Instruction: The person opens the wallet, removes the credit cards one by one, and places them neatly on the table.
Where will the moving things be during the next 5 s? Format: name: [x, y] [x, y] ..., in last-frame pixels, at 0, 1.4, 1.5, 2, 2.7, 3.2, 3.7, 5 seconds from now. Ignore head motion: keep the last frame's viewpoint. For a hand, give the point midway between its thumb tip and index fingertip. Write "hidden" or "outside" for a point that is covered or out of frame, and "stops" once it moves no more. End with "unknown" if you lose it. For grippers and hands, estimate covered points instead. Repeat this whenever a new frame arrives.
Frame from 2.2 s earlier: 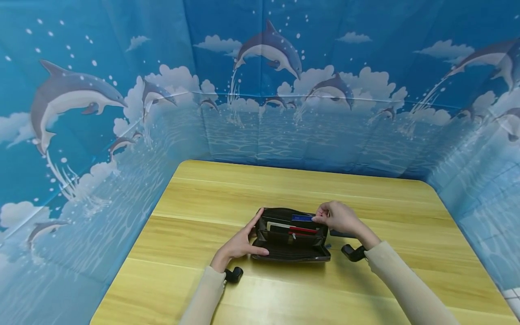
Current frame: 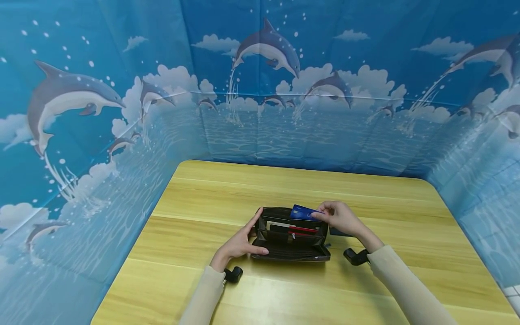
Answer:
blue credit card: [306, 214] [310, 210] [311, 209] [315, 208] [323, 203] [330, 202] [339, 203] [363, 209]
right hand: [324, 217] [325, 207] [325, 206] [329, 204] [338, 201] [344, 203] [354, 202] [381, 208]

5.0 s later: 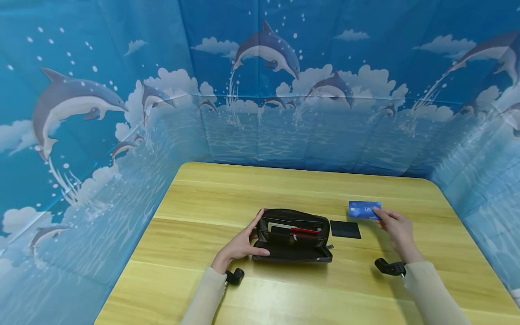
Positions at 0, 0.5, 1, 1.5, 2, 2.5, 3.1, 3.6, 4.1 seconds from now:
blue credit card: [365, 210] [370, 215] [374, 221] [375, 226] [374, 229] stops
right hand: [383, 210] [388, 213] [392, 219] [393, 224] [392, 229] stops

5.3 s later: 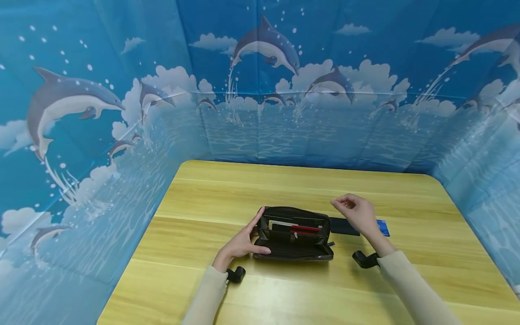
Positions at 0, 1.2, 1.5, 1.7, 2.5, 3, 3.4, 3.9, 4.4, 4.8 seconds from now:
right hand: [342, 203] [297, 220] stops

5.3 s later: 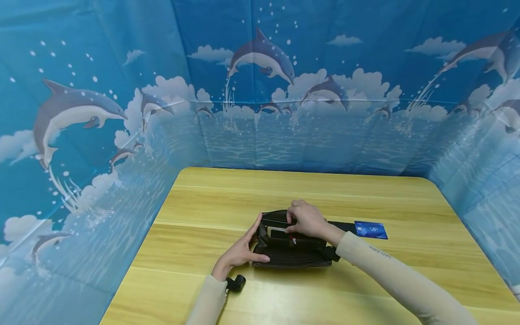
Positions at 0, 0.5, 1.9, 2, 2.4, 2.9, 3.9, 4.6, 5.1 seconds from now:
black credit card with chip: hidden hidden [280, 222] [280, 223] [280, 221] [281, 221] [286, 219] [294, 212] [306, 204]
right hand: [296, 228] [297, 229] [299, 226] [299, 225] [300, 223] [299, 220] [303, 212] [307, 203] [322, 196]

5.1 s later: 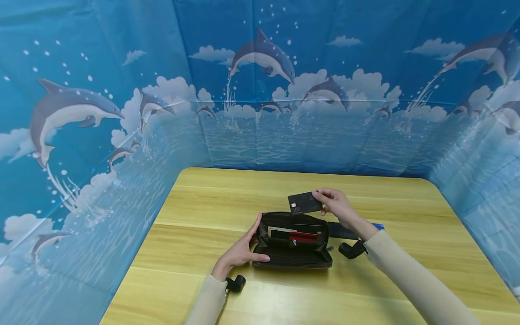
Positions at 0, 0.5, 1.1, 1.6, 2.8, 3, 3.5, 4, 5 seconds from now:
black credit card with chip: [305, 202] [325, 198] [358, 204] [394, 221] [403, 236] stops
right hand: [321, 195] [341, 195] [376, 205] [413, 221] [421, 235] stops

